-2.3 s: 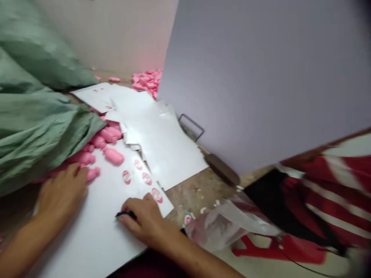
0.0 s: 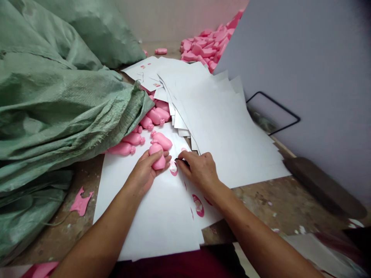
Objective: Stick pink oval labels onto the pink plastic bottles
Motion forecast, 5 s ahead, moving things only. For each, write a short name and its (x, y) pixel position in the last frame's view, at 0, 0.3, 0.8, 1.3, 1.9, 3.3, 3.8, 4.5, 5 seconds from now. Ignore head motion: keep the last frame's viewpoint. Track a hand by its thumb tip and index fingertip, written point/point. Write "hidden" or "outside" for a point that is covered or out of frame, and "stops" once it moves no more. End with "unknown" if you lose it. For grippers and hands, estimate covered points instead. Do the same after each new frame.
black tweezers: (183, 161) (183, 160) (186, 161) (187, 160) (214, 173) (207, 205) (209, 198) (215, 213) (180, 258)
pink plastic bottle: (157, 156) (157, 156) (156, 155) (156, 155) (157, 155) (182, 213) (180, 214) (65, 260) hidden
empty white backing sheet: (152, 202) (152, 202) (152, 202) (152, 202) (152, 202) (152, 202) (152, 202) (152, 202) (139, 219)
pink oval label: (174, 168) (174, 168) (174, 168) (174, 168) (195, 182) (187, 218) (182, 217) (60, 266) hidden
left hand: (162, 151)/(163, 149) (163, 151)/(164, 149) (161, 150)/(163, 149) (161, 150)/(162, 148) (164, 151)/(164, 150) (172, 193)/(187, 189) (193, 218)/(185, 191) (68, 265)/(74, 232) outside
right hand: (179, 159)/(180, 162) (178, 158)/(179, 162) (180, 159)/(180, 161) (178, 161)/(176, 157) (197, 176)/(202, 178) (191, 208)/(199, 196) (195, 198)/(199, 196) (197, 214)/(206, 216) (187, 256)/(171, 260)

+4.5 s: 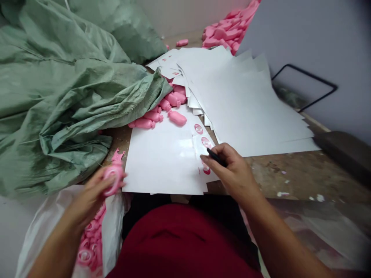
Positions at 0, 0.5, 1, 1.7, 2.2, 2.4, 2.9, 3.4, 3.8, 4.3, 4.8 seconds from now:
black tweezers: (216, 158) (187, 195) (284, 115) outside (298, 124) (304, 123) (203, 122) (238, 125) (244, 127) (250, 141) (206, 167)
pink plastic bottle: (177, 118) (177, 118) (177, 118) (177, 118) (177, 118) (177, 118) (194, 122) (200, 125) stops
pink plastic bottle: (144, 124) (144, 124) (144, 124) (144, 124) (144, 124) (144, 124) (144, 124) (144, 124) (168, 130) (169, 140) (182, 155)
empty white backing sheet: (165, 156) (158, 163) (172, 124) (276, 44) (234, 103) (234, 102) stops
left hand: (116, 176)/(117, 168) (89, 199)/(85, 183) (106, 196)/(107, 181) (148, 171)/(153, 161) (166, 173)/(170, 160) (167, 171)/(172, 160) (172, 165)/(177, 154) (177, 167)/(181, 155) (164, 131)/(170, 125) (176, 141)/(174, 135) (190, 151)/(187, 148)
right hand: (201, 158)/(209, 161) (193, 194)/(180, 195) (260, 117)/(252, 120) (370, 80)/(353, 82) (292, 123)/(286, 121) (298, 124)/(288, 121) (204, 125)/(197, 119) (238, 124)/(232, 120) (241, 126)/(236, 123) (233, 141)/(233, 138) (203, 165)/(200, 166)

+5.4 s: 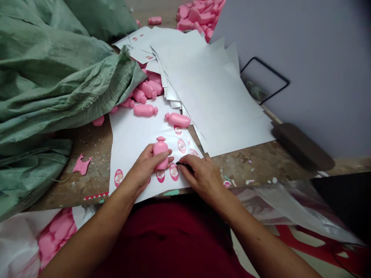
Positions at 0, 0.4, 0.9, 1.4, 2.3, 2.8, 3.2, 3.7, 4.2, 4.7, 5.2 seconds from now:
black tweezers: (185, 165) (185, 168) (202, 176) (196, 158) (191, 155) (200, 155) (194, 154) (187, 152) (172, 168) stops
pink plastic bottle: (161, 154) (157, 153) (158, 155) (175, 172) (173, 170) (175, 176) (121, 194) hidden hidden hidden hidden
pink plastic bottle: (145, 110) (145, 110) (145, 110) (145, 110) (145, 110) (145, 110) (145, 110) (145, 110) (146, 121) (146, 148) (146, 148)
pink oval label: (174, 172) (174, 172) (180, 174) (178, 169) (172, 165) (172, 165) (136, 177) hidden hidden hidden hidden
left hand: (168, 150)/(165, 146) (160, 145)/(161, 144) (161, 146)/(161, 145) (158, 146)/(174, 147) (165, 150)/(173, 146) (182, 166)/(174, 149) (142, 193)/(140, 163) (111, 145)/(117, 138) (147, 131)/(148, 123) (154, 149)/(149, 144) (153, 149)/(148, 143)
right hand: (181, 164)/(180, 166) (182, 168)/(180, 168) (185, 182)/(182, 175) (181, 162)/(189, 152) (177, 158)/(185, 153) (183, 157)/(191, 158) (179, 156)/(189, 158) (174, 153)/(178, 153) (168, 167)/(166, 167) (167, 165)/(167, 168) (169, 165)/(169, 167)

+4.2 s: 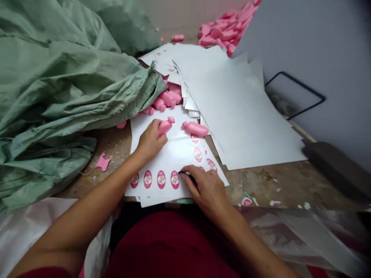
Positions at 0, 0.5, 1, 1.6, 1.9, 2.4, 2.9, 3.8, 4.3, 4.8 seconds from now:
black tweezers: (187, 175) (186, 173) (188, 174) (187, 174) (188, 179) (189, 176) (185, 172) (185, 173) (204, 169) (212, 172)
pink plastic bottle: (165, 127) (163, 152) (163, 152) (164, 152) (163, 152) (163, 152) (163, 152) (164, 152) (163, 151) (167, 163)
pink oval label: (175, 179) (175, 179) (175, 179) (175, 179) (175, 179) (175, 179) (175, 179) (175, 179) (183, 175) (183, 177)
left hand: (165, 136)/(167, 129) (172, 153)/(167, 148) (171, 153)/(165, 147) (173, 153)/(167, 146) (172, 153)/(166, 146) (172, 153)/(166, 146) (172, 153)/(166, 146) (171, 153)/(166, 148) (172, 154)/(166, 147) (187, 174)/(175, 157)
right hand: (184, 173)/(181, 173) (183, 171)/(182, 174) (185, 172)/(184, 173) (183, 173)/(182, 174) (183, 178)/(180, 170) (184, 176)/(182, 174) (179, 172)/(179, 172) (179, 172)/(183, 174) (188, 167)/(196, 175) (194, 169)/(198, 166)

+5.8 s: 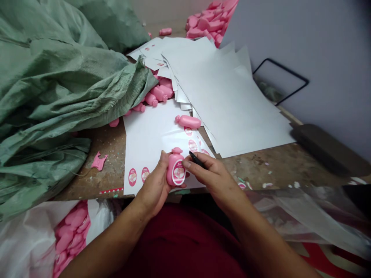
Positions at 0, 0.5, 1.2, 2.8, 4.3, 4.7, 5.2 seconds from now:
black tweezers: (197, 160) (195, 160) (194, 159) (194, 124) (176, 169) stops
pink plastic bottle: (189, 122) (189, 122) (189, 122) (184, 121) (153, 150) stops
left hand: (165, 148)/(181, 152) (172, 153)/(180, 153) (172, 155)/(180, 152) unknown
right hand: (182, 161)/(186, 170) (181, 161)/(185, 168) (180, 160)/(185, 168) (189, 127)/(189, 123) (172, 167)/(172, 168) stops

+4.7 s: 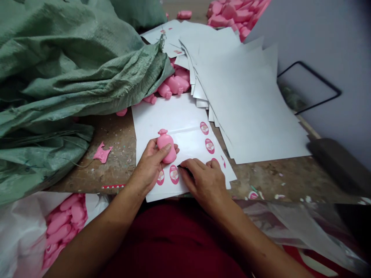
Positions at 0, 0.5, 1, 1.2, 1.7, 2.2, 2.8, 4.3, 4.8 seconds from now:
black tweezers: (185, 169) (186, 169) (210, 162) (211, 161) (213, 159) (215, 157) (207, 158) (183, 177) (182, 175)
pink plastic bottle: (166, 148) (166, 147) (169, 149) (178, 160) (182, 164) (184, 166) (81, 222) hidden hidden
pink oval label: (174, 175) (174, 175) (186, 169) (185, 168) (183, 166) (184, 167) hidden hidden hidden
left hand: (171, 144)/(167, 139) (171, 144)/(167, 139) (175, 147)/(170, 141) (174, 142)/(180, 142) (169, 142)/(187, 145) (196, 174)/(187, 150) (90, 225)/(102, 193) (170, 150)/(168, 138) (171, 151)/(169, 139)
right hand: (182, 166)/(182, 170) (181, 168)/(182, 169) (192, 161)/(197, 166) (192, 159)/(194, 163) (189, 158)/(193, 164) (196, 154)/(198, 157) (192, 157)/(196, 156) (179, 174)/(178, 176) (177, 173)/(176, 175)

